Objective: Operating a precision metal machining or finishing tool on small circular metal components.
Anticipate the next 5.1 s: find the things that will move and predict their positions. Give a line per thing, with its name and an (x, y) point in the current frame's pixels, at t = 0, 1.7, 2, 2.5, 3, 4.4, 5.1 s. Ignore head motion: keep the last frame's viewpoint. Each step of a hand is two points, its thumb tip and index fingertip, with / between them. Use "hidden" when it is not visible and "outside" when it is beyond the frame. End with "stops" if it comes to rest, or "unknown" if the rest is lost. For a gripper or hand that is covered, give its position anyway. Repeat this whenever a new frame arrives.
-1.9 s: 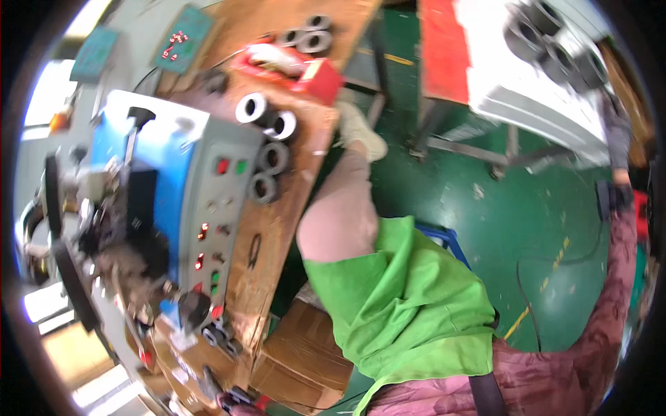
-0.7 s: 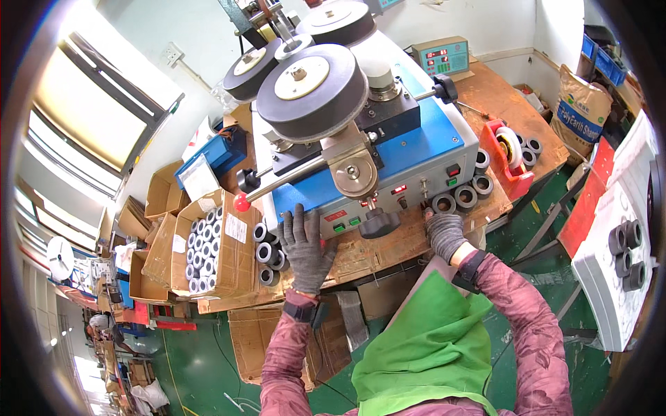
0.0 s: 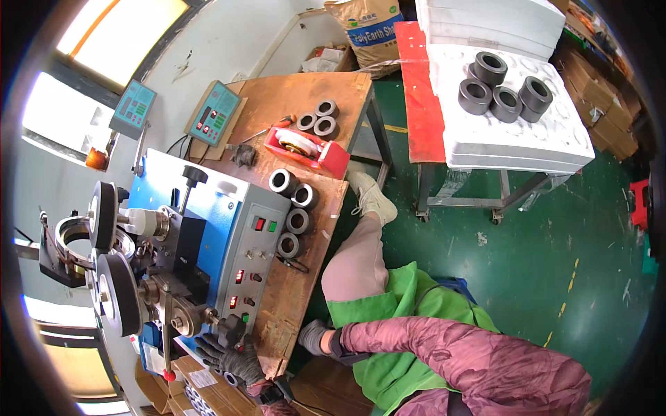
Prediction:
tape-wrapped silver ring core: (87, 271) (87, 271) (87, 271) (93, 271) (96, 267) (104, 271) (291, 374)
red-knobbed lever with roller arm: (168, 338) (179, 338) (183, 325) (234, 355) (223, 382) stops
left hand: (247, 333)/(203, 333) (192, 352)/(166, 352) (189, 345)/(183, 351) (227, 391)/(228, 375) (94, 272)/(122, 274) (103, 268)/(110, 263) (293, 379)/(279, 359)
right hand: (310, 343)/(305, 340) (197, 258)/(204, 250) (102, 232)/(104, 222) (102, 244)/(112, 250) (104, 243)/(119, 252) (88, 253)/(98, 250) (354, 200)/(349, 204)

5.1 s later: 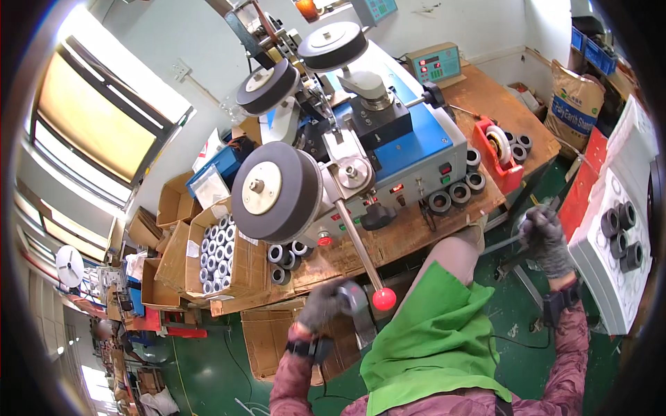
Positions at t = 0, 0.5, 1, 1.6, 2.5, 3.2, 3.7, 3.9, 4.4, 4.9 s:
tape-wrapped silver ring core: (351, 298) (328, 267) (333, 264) stops
dark grey ring core: (634, 255) (634, 255) (633, 250) (464, 130) (295, 83) (289, 81) (289, 78) (296, 79) (293, 78) (285, 73)
red-knobbed lever with roller arm: (362, 253) (362, 253) (362, 253) (362, 253) (362, 253) (362, 253) (355, 257) (328, 244) (297, 198) (298, 189)
left hand: (349, 303)/(352, 279) (346, 248)/(344, 233) (300, 269)/(300, 259) (189, 189)/(218, 179) (277, 107)/(324, 109) (273, 111)/(310, 103) (350, 282)/(380, 282) (314, 275)/(332, 280) (262, 187)/(273, 198) (267, 187)/(271, 188)
right hand: (534, 218)/(526, 218) (512, 242)/(504, 240) (622, 253)/(638, 250) (468, 163)/(462, 108) (305, 107)/(304, 64) (316, 95)/(302, 68) (316, 84)/(302, 67) (320, 83)/(306, 69) (317, 80)/(303, 70) (384, 34)/(383, 32)

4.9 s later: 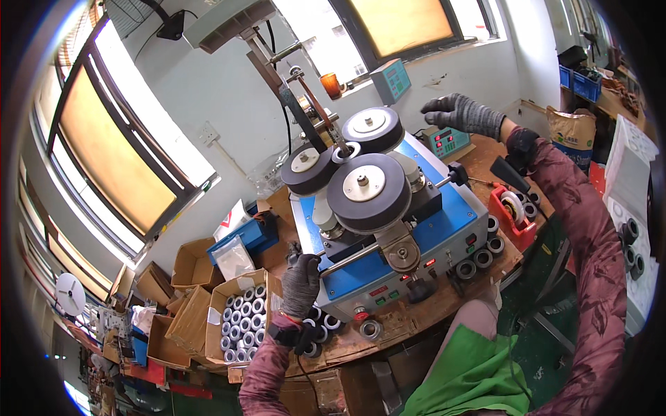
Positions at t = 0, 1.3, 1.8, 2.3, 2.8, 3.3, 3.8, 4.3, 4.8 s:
left hand: (315, 260)/(317, 261) (325, 263)/(323, 260) (360, 256)/(364, 243) (347, 178)/(342, 168) (336, 167)/(334, 163) (330, 160)/(330, 154) (331, 155)/(328, 153) (330, 163)/(326, 152) (462, 337)/(473, 315)
right hand: (425, 118)/(421, 114) (280, 22)/(289, 28) (391, 231)/(384, 229) (426, 258)/(415, 253) (458, 252)/(451, 253) (443, 226)/(435, 226) (347, 128)/(349, 133) (338, 148)/(332, 142) (343, 131)/(338, 130)

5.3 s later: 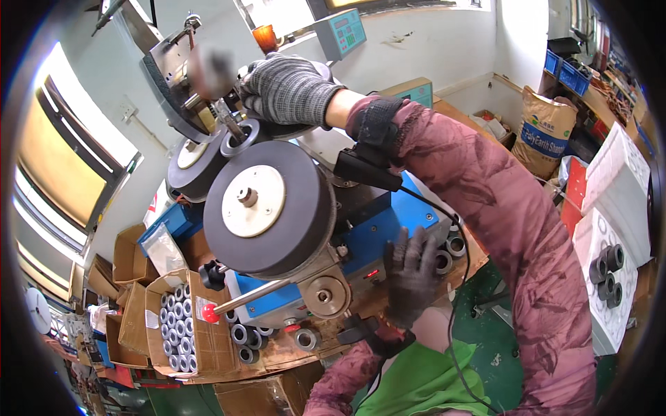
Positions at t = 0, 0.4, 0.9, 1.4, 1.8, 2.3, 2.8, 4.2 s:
left hand: (434, 267)/(434, 239) (434, 261)/(429, 231) (439, 270)/(431, 241) (436, 270)/(429, 244) (443, 273)/(434, 249) (412, 298)/(410, 283) (406, 307)/(407, 293) outside
right hand: (251, 101)/(251, 98) (253, 104)/(263, 99) (253, 102)/(265, 98) (254, 103)/(265, 99) (253, 114)/(259, 110) (242, 102)/(242, 99) (248, 106)/(239, 102) unknown

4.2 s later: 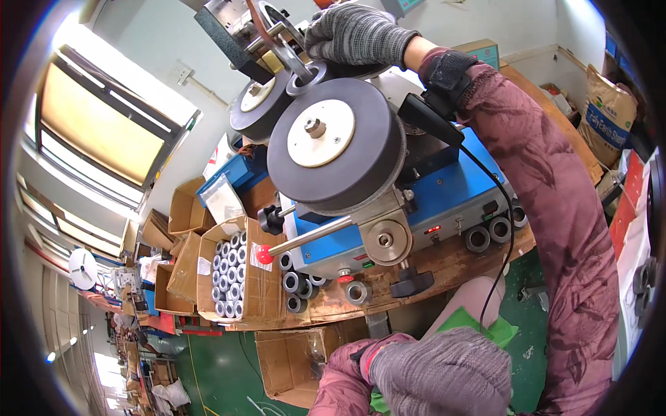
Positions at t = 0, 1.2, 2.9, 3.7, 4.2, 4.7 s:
small black snips: hidden (516, 325) hidden hidden hidden (476, 320)
left hand: (458, 415)/(486, 403) (495, 341)/(519, 304) (428, 355)/(427, 337) (422, 357)/(421, 341) (379, 340)/(375, 328) (373, 295)/(367, 280)

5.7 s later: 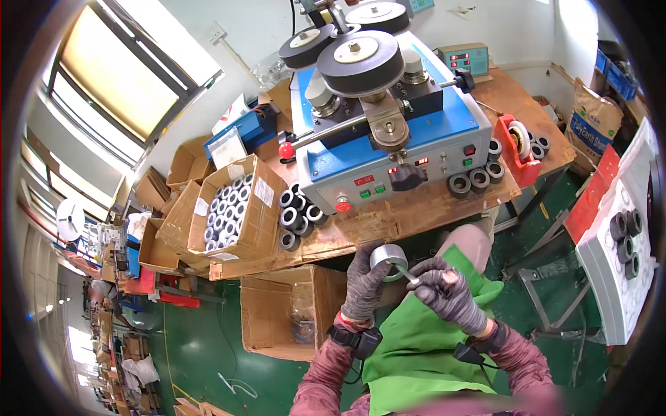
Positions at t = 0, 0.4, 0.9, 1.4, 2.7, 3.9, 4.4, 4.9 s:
tape-wrapped silver ring core: (388, 261) (402, 268) (411, 276) (412, 259) (288, 316) (286, 298) (330, 272) (373, 243)
small black snips: (445, 272) (445, 261) (444, 249) (445, 247) (312, 302) (483, 227) (430, 189) (433, 202)
left hand: (387, 264)/(383, 243) (404, 269)/(394, 247) (410, 280)/(405, 258) (403, 271)/(407, 259) (291, 319)/(295, 311) (283, 302)/(286, 295) (320, 278)/(325, 270) (367, 245)/(368, 239)
right hand: (415, 288)/(411, 286) (407, 310)/(403, 304) (425, 256)/(415, 259) (428, 246)/(419, 250) (315, 301)/(322, 311) (494, 229)/(499, 225) (427, 209)/(432, 197) (545, 169)/(548, 165)

